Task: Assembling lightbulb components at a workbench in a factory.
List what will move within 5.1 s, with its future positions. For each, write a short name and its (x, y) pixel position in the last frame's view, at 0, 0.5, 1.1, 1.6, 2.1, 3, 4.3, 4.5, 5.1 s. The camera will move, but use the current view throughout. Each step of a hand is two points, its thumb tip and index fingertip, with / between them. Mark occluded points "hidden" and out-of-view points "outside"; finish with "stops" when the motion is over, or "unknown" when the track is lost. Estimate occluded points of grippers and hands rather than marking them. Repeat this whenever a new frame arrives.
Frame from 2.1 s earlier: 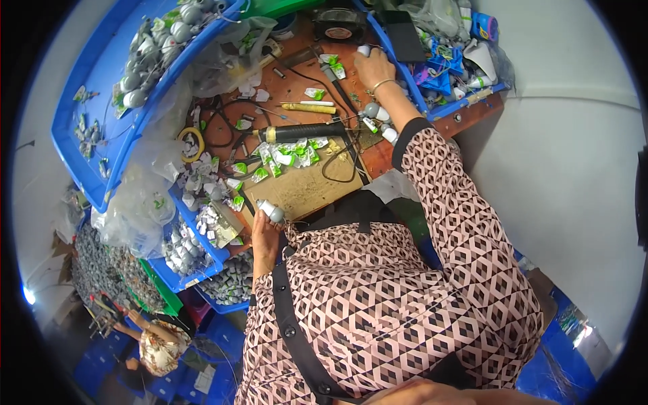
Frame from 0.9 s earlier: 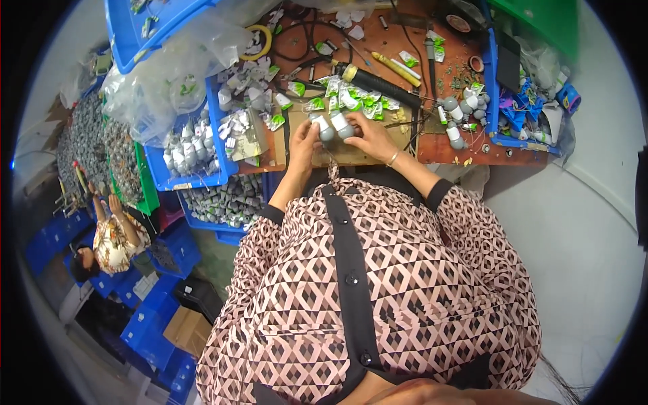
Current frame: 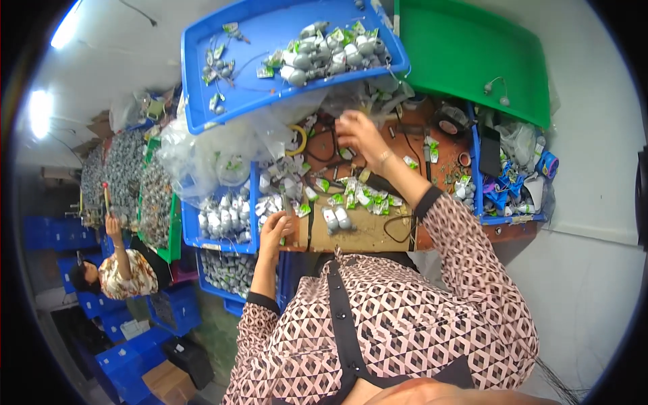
pair of grey balls joined by a wire: (503, 99) (503, 99) (505, 84) (490, 73) (386, 148) (384, 175) (381, 185) stops
left hand: (283, 219)/(284, 214) (243, 193)/(244, 188) (257, 200)/(257, 195) (306, 162)/(307, 155) (361, 173)/(355, 154) (330, 188)/(336, 194) (307, 191)/(335, 198) stops
right hand: (343, 123)/(342, 121) (387, 92)/(384, 90) (500, 90)/(507, 86) (483, 82)/(474, 71) (396, 145)/(369, 156) (393, 171)/(372, 182) (390, 185)/(374, 188) stops

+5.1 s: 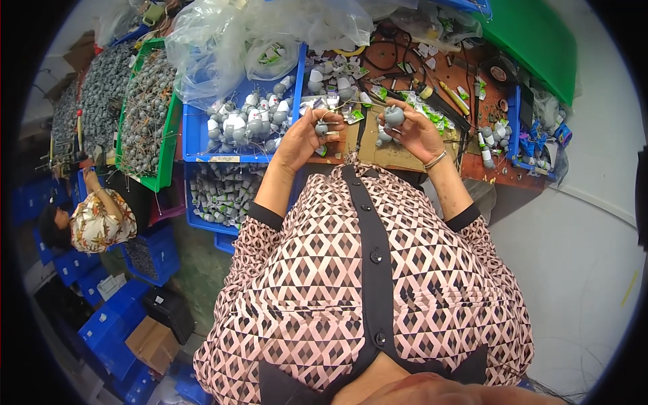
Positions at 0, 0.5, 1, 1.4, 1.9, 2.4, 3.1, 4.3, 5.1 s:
pair of grey balls joined by a wire: (393, 116) (394, 112) (397, 112) (351, 130) (350, 128) (362, 139) (349, 139) (348, 128) (348, 122)
left hand: (306, 106)/(333, 113) (306, 108)/(335, 111) (308, 108)/(335, 109) (340, 104)/(357, 119) (338, 110)/(360, 113) (353, 121)/(369, 129) (348, 119)/(356, 126) (340, 114)/(349, 115) (339, 120)/(351, 117)
right hand: (408, 111)/(390, 101) (406, 103)/(388, 104) (411, 105)/(392, 106) (360, 138)/(352, 119) (393, 109)/(391, 104) (367, 107)/(364, 108) (358, 122)/(360, 118) (361, 106)/(362, 106) (357, 111)/(360, 110)

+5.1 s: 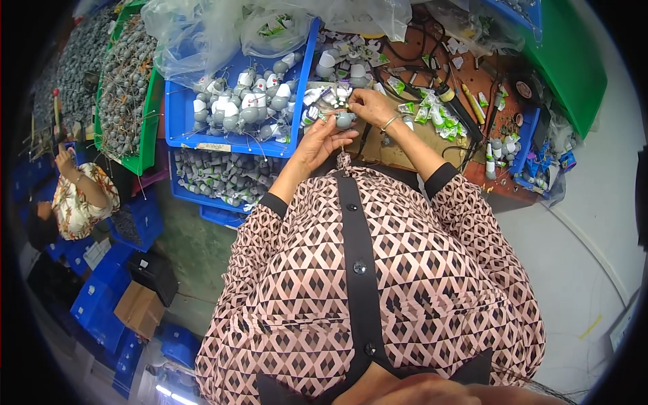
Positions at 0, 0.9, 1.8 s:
pair of grey balls joined by a wire: (342, 118) (361, 106) (350, 107)

